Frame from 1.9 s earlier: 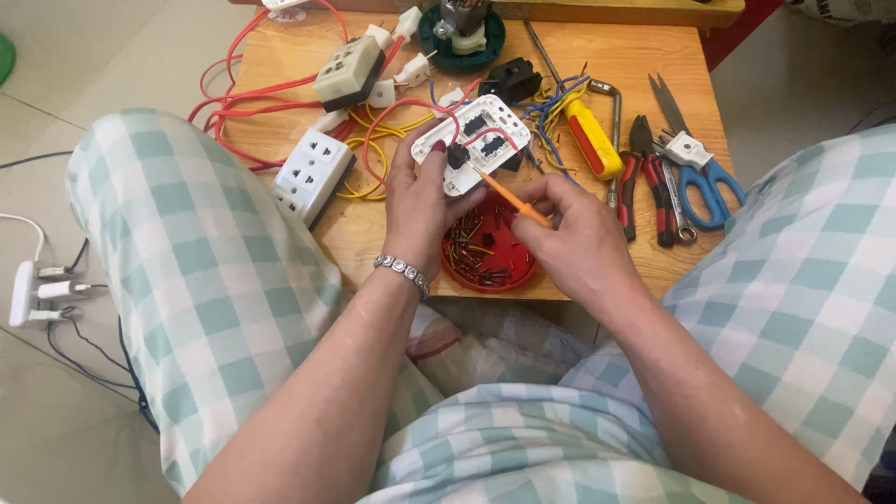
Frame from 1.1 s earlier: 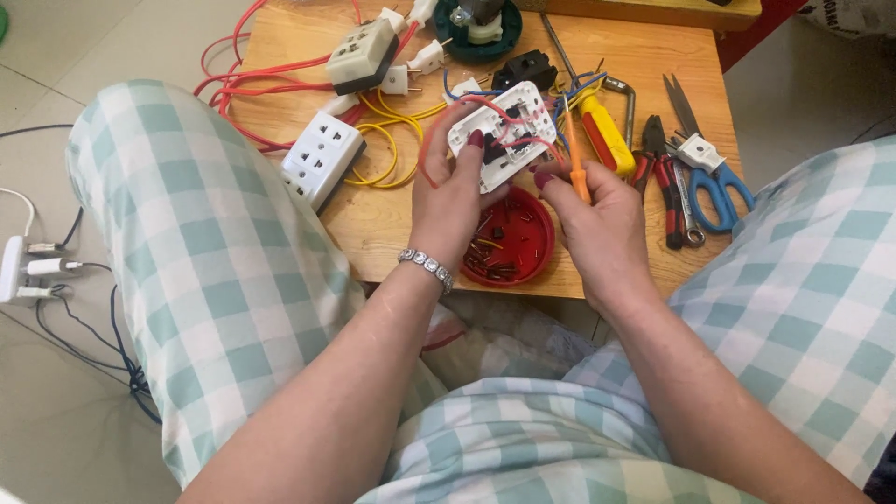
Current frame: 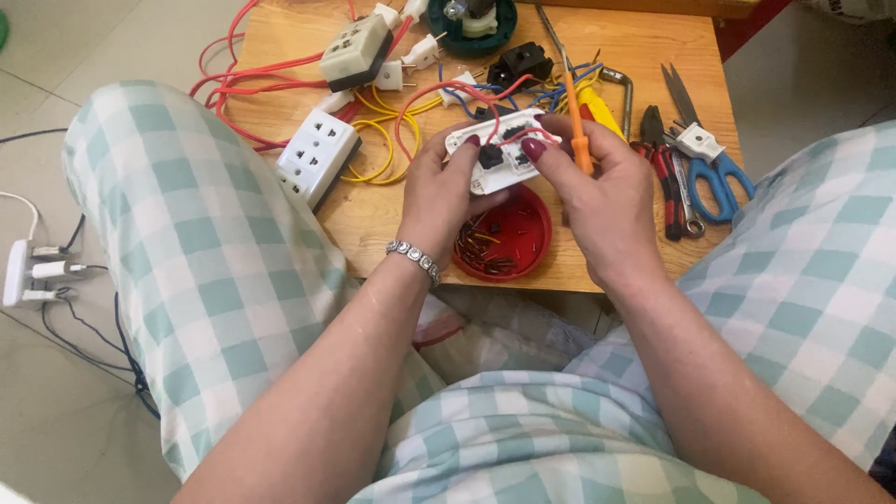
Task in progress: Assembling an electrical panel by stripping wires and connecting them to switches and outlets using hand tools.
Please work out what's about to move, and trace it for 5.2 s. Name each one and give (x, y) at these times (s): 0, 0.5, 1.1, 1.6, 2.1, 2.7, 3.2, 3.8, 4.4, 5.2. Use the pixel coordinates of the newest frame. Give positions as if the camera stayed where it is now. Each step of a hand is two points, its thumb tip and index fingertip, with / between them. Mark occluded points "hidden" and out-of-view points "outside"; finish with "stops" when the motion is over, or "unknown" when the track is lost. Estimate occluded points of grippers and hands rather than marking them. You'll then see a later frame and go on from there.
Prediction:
white switch and outlet panel: (501, 150) (510, 151) (483, 131) (467, 127) stops
orange screwdriver: (575, 123) (621, 93) (539, 133) (479, 162) (478, 164) (488, 178) (487, 179) (489, 177) (489, 182) (476, 178)
long red wire: (438, 87) (431, 94) (393, 97) (373, 100) (378, 94) (380, 90) (380, 91) (381, 90) (384, 85) (379, 105)
short red wire: (533, 132) (554, 123) (565, 123) stops
left hand: (477, 144)/(473, 129) (467, 149)/(478, 140) (438, 137)/(445, 131) (423, 128)/(432, 133) (426, 130)/(431, 132) (423, 128)/(426, 123) (420, 131)/(418, 118) (420, 131)/(418, 116) (422, 126)/(424, 106) (426, 128)/(428, 105)
right hand: (531, 152)/(547, 130) (586, 114)/(584, 124) (591, 99)/(591, 117) (503, 187)/(482, 167) (501, 182)/(486, 172) (501, 172)/(499, 184) (499, 173)/(499, 186) (501, 168)/(504, 185) (501, 174)/(501, 186) (501, 191)/(473, 195)

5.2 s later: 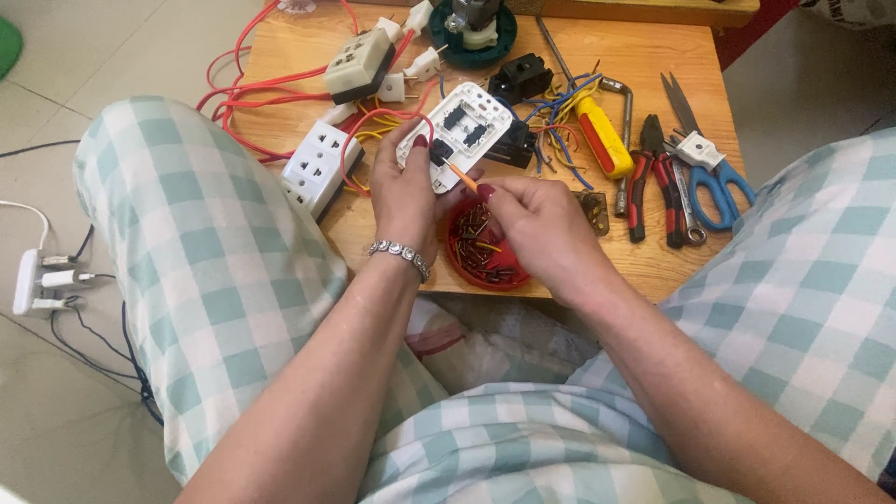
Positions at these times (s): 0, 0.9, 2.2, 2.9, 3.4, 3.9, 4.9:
orange screwdriver: (472, 185) (473, 182) (489, 189) (484, 187) (484, 189) (493, 189) (484, 187)
right hand: (496, 197)/(469, 201) (500, 206)/(478, 216) (506, 214)/(494, 187) (505, 207)/(490, 225) (509, 215)/(497, 208) (508, 214)/(500, 184) (511, 202)/(496, 206)

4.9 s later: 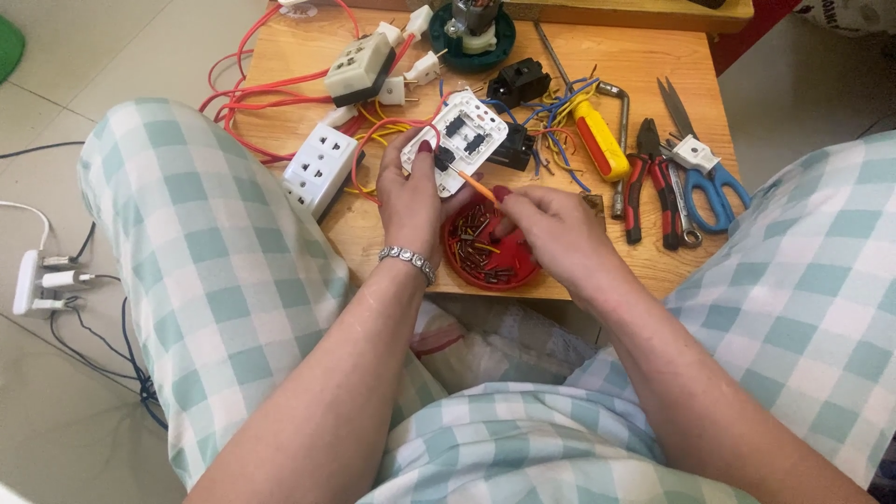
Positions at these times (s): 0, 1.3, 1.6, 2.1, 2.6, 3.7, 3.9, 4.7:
white switch and outlet panel: (456, 141) (489, 155) (451, 148) (448, 121) (446, 130) stops
orange screwdriver: (484, 190) (556, 132) (649, 129) (560, 149) (473, 168) (507, 161) (549, 150) (499, 193)
long red wire: (379, 123) (458, 139) (575, 86) (543, 79) stops
left hand: (428, 142)/(421, 122) (459, 153)/(467, 120) (420, 152)/(412, 132) (422, 133)/(434, 139) (422, 137)/(432, 143) (408, 137)/(403, 133) (396, 136)/(397, 137) (400, 151)/(415, 153)
right hand: (511, 204)/(496, 209) (511, 158)/(517, 147) (597, 133)/(605, 142) (583, 126)/(581, 129) (502, 187)/(483, 167) (544, 182)/(522, 164) (556, 188)/(544, 169) (504, 214)/(505, 205)

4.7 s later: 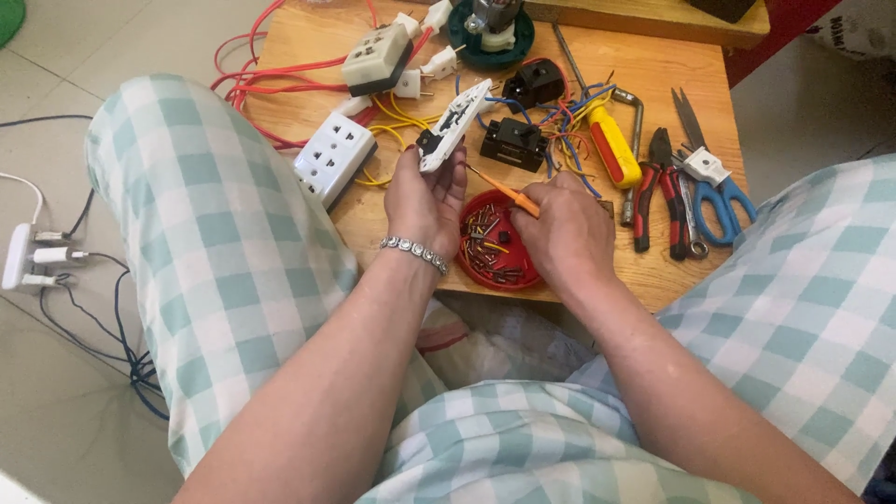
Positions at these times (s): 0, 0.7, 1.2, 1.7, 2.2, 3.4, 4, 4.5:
white switch and outlet panel: (454, 126) (466, 122) (526, 142) (537, 144) (545, 151) (540, 141) (529, 149) (515, 183)
orange screwdriver: (510, 193) (552, 157) (574, 118) (563, 128) (561, 138) (606, 123) (566, 124) (559, 135)
left hand: (413, 146)/(427, 148) (430, 129)/(426, 114) (497, 152)/(490, 135) (510, 164)/(506, 142) (517, 176)/(515, 159) (496, 161)/(499, 142) (473, 159)/(501, 155) (470, 160)/(497, 154)
right hand: (514, 215)/(515, 206) (532, 195)/(528, 175) (538, 143)/(547, 134) (538, 154)/(551, 144) (543, 166)/(556, 150) (558, 134)/(580, 146) (515, 166)/(530, 140) (496, 192)/(509, 160)

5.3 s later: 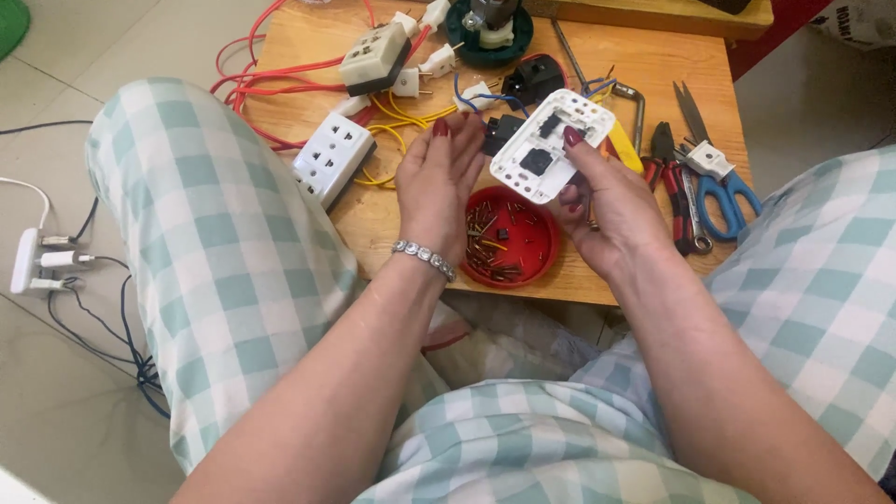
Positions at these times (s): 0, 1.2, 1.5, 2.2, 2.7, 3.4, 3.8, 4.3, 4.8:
white switch and outlet panel: (552, 146) (508, 152) (518, 167) (521, 189) (498, 151) (507, 153) (514, 157) (504, 150) (502, 149)
orange screwdriver: hidden (519, 154) (566, 121) (533, 140) (533, 144) (523, 148) (519, 152) (567, 134) (524, 161)
left hand: (442, 123)/(459, 110) (462, 128)/(500, 126) (485, 127)/(519, 145) (497, 142)/(512, 184) (471, 165)/(464, 133) (479, 165)/(478, 131) (484, 170)/(487, 134) (478, 168)/(473, 136) (476, 155)/(471, 114)
right hand: (566, 130)/(581, 156) (538, 177)/(526, 152) (547, 145)/(555, 153) (535, 161)/(533, 144) (524, 172)/(528, 169) (521, 172)/(528, 160) (523, 176)/(530, 165) (559, 163)/(559, 154) (525, 191)/(532, 184)

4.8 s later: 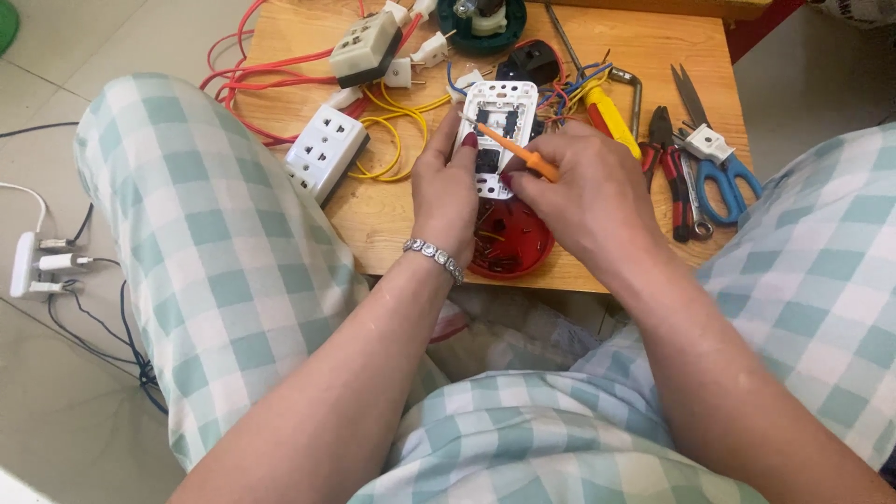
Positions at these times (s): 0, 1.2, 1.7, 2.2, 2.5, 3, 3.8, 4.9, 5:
white switch and outlet panel: (494, 139) (497, 146) (498, 148) (500, 150) (500, 149) (505, 148) (500, 148) (516, 142) (518, 144)
orange screwdriver: (517, 150) (508, 154) (506, 155) (511, 157) (524, 148) (513, 150) (550, 111) (531, 125) (532, 127)
left hand: (468, 146)/(462, 104) (475, 157)/(464, 110) (474, 160)/(463, 112) (478, 158)/(467, 115) (478, 156)/(466, 115) (481, 156)/(470, 111) (483, 151)/(469, 113) (489, 152)/(482, 126) (491, 155)/(483, 125)
right hand: (518, 181)/(525, 173) (525, 179)/(520, 179) (525, 183)/(522, 181) (521, 188)/(519, 184) (536, 180)/(528, 172) (528, 183)/(522, 173) (539, 165)/(536, 148) (517, 159)/(517, 146) (516, 160)/(517, 149)

